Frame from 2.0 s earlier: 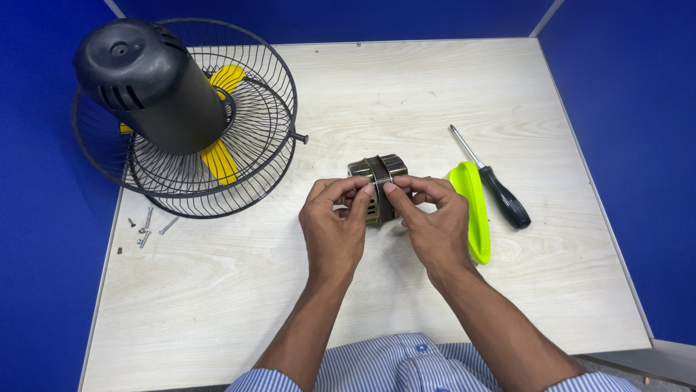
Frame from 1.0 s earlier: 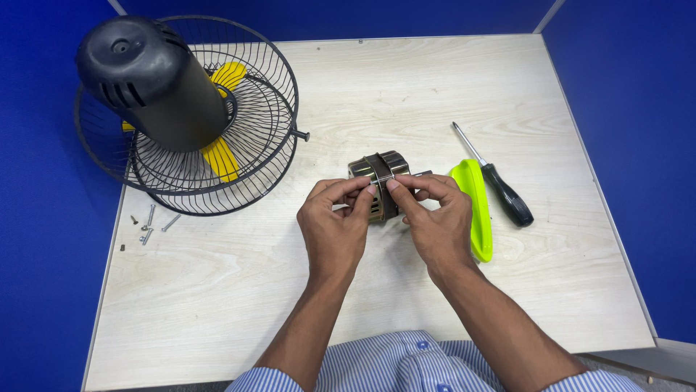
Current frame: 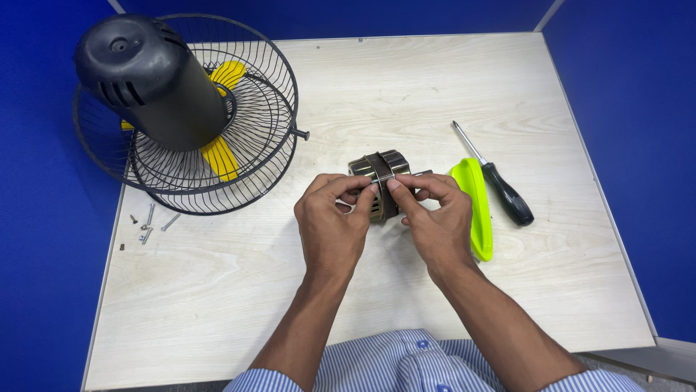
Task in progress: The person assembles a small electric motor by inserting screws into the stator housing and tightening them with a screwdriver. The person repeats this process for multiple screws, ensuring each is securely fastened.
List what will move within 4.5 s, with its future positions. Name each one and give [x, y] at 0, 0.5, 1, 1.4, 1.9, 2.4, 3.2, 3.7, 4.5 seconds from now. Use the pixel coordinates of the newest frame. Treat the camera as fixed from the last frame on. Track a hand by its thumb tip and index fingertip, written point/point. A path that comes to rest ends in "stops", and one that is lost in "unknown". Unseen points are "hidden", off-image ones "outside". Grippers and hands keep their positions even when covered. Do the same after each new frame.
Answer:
left hand: [373, 192]/[369, 183] [370, 191]/[368, 182] [369, 190]/[368, 183] [370, 182]/[369, 177] stops

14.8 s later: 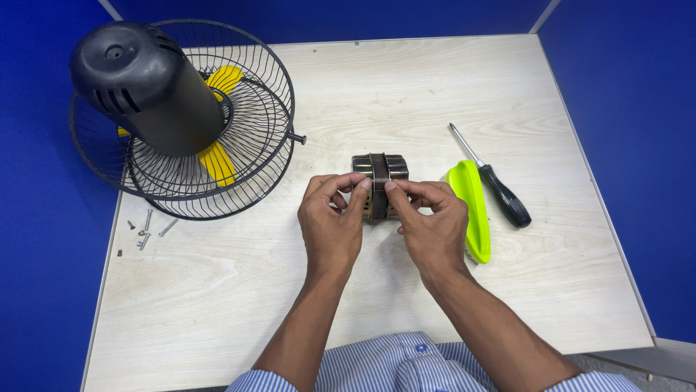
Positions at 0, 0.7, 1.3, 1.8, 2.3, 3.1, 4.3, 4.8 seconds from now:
left hand: [369, 185]/[366, 181] [368, 184]/[367, 181] [370, 182]/[368, 179] [369, 182]/[366, 178] [368, 181]/[367, 178] [372, 187]/[369, 177] [368, 179]/[355, 168] [373, 181]/[358, 165]

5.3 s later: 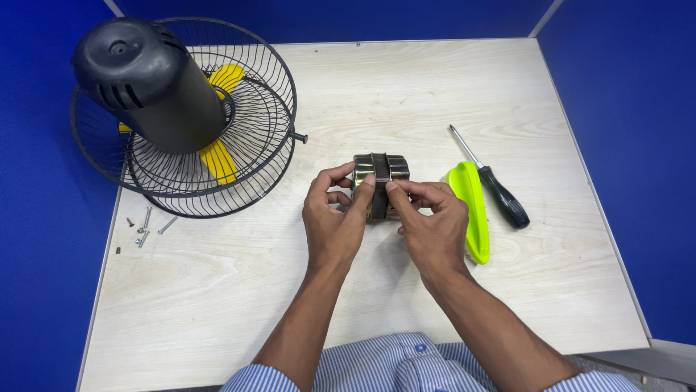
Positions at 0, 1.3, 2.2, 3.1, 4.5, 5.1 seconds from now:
left hand: [372, 185]/[357, 171] [370, 185]/[355, 167] [370, 182]/[355, 175] [373, 188]/[367, 181] stops

